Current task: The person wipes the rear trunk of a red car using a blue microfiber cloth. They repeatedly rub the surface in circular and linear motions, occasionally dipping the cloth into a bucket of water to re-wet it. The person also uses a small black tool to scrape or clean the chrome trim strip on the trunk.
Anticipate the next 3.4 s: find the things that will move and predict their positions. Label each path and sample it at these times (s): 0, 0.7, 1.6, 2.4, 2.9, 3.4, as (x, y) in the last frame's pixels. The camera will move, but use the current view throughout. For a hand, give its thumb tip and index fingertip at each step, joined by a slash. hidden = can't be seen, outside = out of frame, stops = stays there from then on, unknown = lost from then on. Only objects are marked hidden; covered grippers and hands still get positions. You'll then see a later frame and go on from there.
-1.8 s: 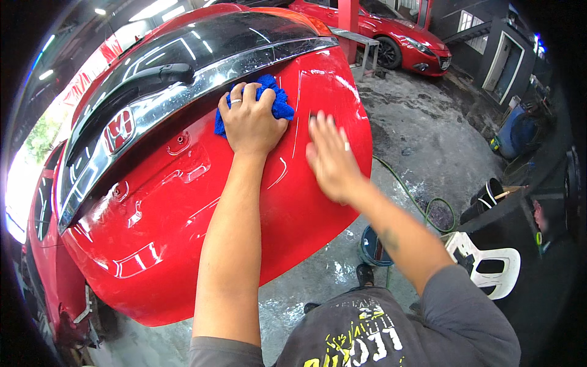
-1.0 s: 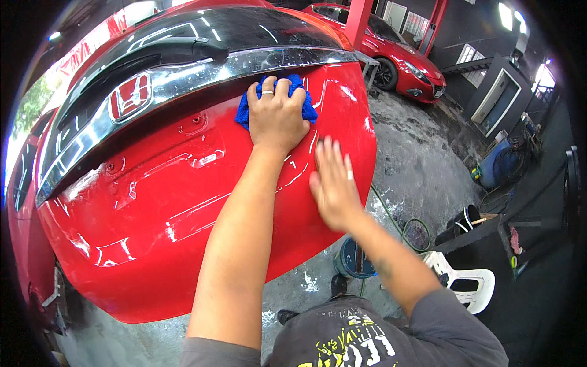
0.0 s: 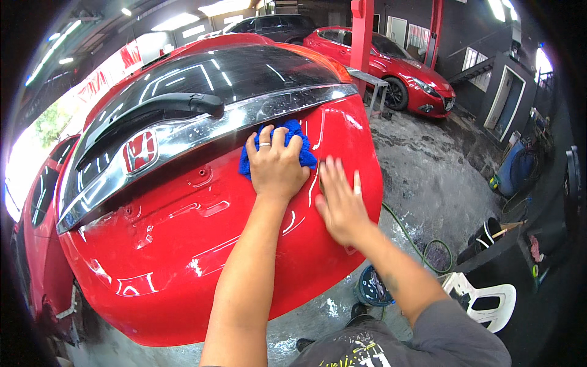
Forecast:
black and yellow sanding block: (330, 177) (347, 134) (353, 121) (366, 133) (368, 140) (364, 151)
left hand: (299, 160)/(296, 145) (299, 159)/(298, 145) (298, 153)/(293, 147) (295, 153)/(289, 147) (292, 153)/(286, 146) (285, 156)/(279, 150)
right hand: (318, 196)/(326, 164) (339, 151)/(345, 129) (347, 143)/(349, 120) (355, 152)/(360, 129) (362, 160)/(365, 138) (359, 164)/(360, 138)

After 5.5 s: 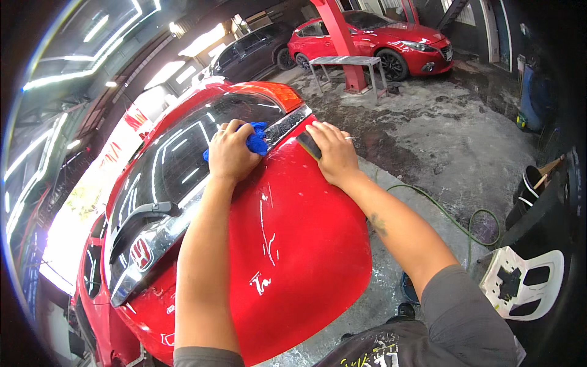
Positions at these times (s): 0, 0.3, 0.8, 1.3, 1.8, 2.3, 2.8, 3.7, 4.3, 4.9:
black and yellow sanding block: (313, 144) (309, 151) (290, 171) (299, 160) (315, 134) (323, 153) (318, 133) (305, 165) (293, 217) (377, 222)
left hand: (254, 146)/(251, 134) (256, 147)/(254, 131) (257, 146)/(254, 131) (255, 145)/(253, 131) (256, 146)/(254, 130) (253, 149)/(250, 133) (256, 146)/(254, 129) (257, 143)/(255, 127) (259, 141)/(256, 122) (258, 142)/(254, 122)
right hand: (321, 146)/(313, 125) (308, 166)/(303, 138) (299, 168)/(290, 143) (307, 165)/(294, 139) (317, 144)/(313, 120) (323, 155)/(317, 132) (318, 139)/(314, 118) (305, 176)/(293, 149) (290, 222)/(279, 190) (371, 226)/(372, 215)

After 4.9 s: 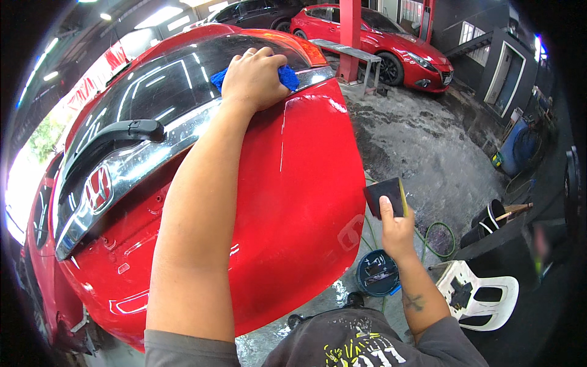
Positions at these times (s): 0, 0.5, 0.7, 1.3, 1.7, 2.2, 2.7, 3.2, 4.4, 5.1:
blue microfiber cloth: (258, 79) (257, 80) (258, 79) (260, 78) (260, 77) (254, 72) (256, 72) (258, 75) (257, 77) (273, 75)
black and yellow sanding block: (385, 198) (398, 182) (382, 169) (303, 126) (291, 118) (282, 143) (287, 169) (305, 115) (339, 148) (423, 209)
left hand: (280, 82)/(281, 62) (276, 85)/(280, 66) (277, 84)/(278, 67) (283, 81)/(281, 67) (279, 82)/(279, 66) (286, 68)/(274, 59) (283, 72)/(278, 58) (281, 78)/(279, 64) (276, 79)/(273, 66) (300, 84)/(292, 72)
right hand: (380, 200)/(380, 191) (395, 193)/(398, 183) (375, 175)/(375, 154) (302, 141)/(306, 110) (290, 151)/(296, 115) (284, 173)/(288, 132) (290, 194)/(291, 150) (316, 138)/(309, 100) (338, 164)/(344, 137) (419, 210)/(421, 207)

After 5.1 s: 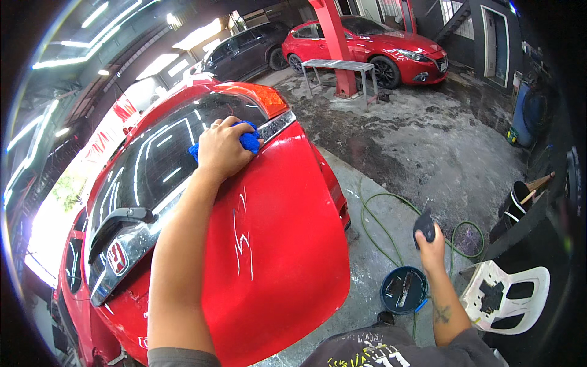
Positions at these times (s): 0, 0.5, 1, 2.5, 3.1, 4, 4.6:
blue microfiber cloth: (231, 141) (237, 142) (215, 151) (218, 150) (218, 150) (217, 145) (220, 144)
black and yellow sanding block: (424, 228) (372, 183) (308, 173) (282, 157) (296, 143) (338, 229) (322, 167)
left hand: (257, 142)/(249, 131) (257, 138)/(253, 131) (236, 141)/(225, 138) (233, 145)/(231, 132) (234, 144)/(230, 133) (236, 137)/(228, 121) (238, 137)/(231, 124)
right hand: (418, 230)/(421, 226) (371, 194)/(369, 173) (308, 187)/(306, 160) (283, 175)/(275, 154) (295, 161)/(283, 142) (331, 247)/(325, 219) (315, 187)/(313, 162)

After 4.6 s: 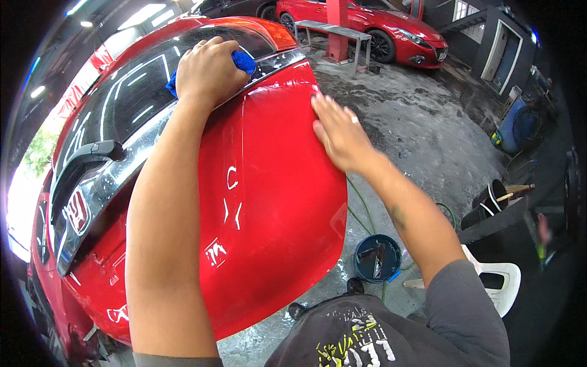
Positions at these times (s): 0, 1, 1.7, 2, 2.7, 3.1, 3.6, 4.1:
blue microfiber cloth: (214, 71) (208, 73) (211, 73) (217, 69) (219, 68) (217, 68) (211, 76) (274, 81)
black and yellow sanding block: (326, 111) (313, 165) (285, 133) (282, 111) (269, 207) (261, 189) (380, 153) (400, 213)
left hand: (238, 64)/(231, 50) (234, 69)/(229, 51) (234, 67)/(231, 51) (241, 65)/(239, 48) (239, 66)/(238, 49) (241, 66)/(238, 50) (239, 76)/(238, 64) (305, 95)/(304, 88)
right hand: (316, 132)/(316, 105) (307, 191)/(302, 157) (274, 163)/(275, 128) (271, 148)/(273, 113) (257, 230)/(256, 190) (248, 209)/(250, 169) (387, 154)/(379, 145) (400, 213)/(403, 203)

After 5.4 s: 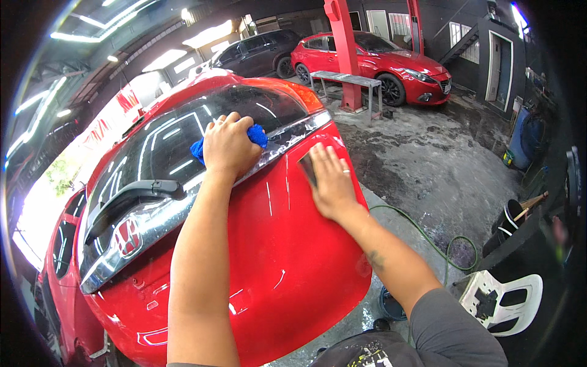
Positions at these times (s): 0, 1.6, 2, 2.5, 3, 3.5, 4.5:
black and yellow sanding block: (312, 168) (336, 162) (337, 171) (345, 181) (350, 187) (354, 218) (426, 246)
left hand: (251, 137)/(249, 127) (256, 133)/(243, 128) (253, 134)/(239, 131) (255, 132)/(243, 124) (259, 127)/(244, 116) (252, 131)/(239, 122) (274, 132)/(256, 127)
right hand: (316, 181)/(316, 147) (336, 163)/(334, 138) (343, 179)/(335, 149) (350, 192)/(343, 165) (354, 198)/(350, 170) (358, 227)/(352, 197) (427, 244)/(429, 242)

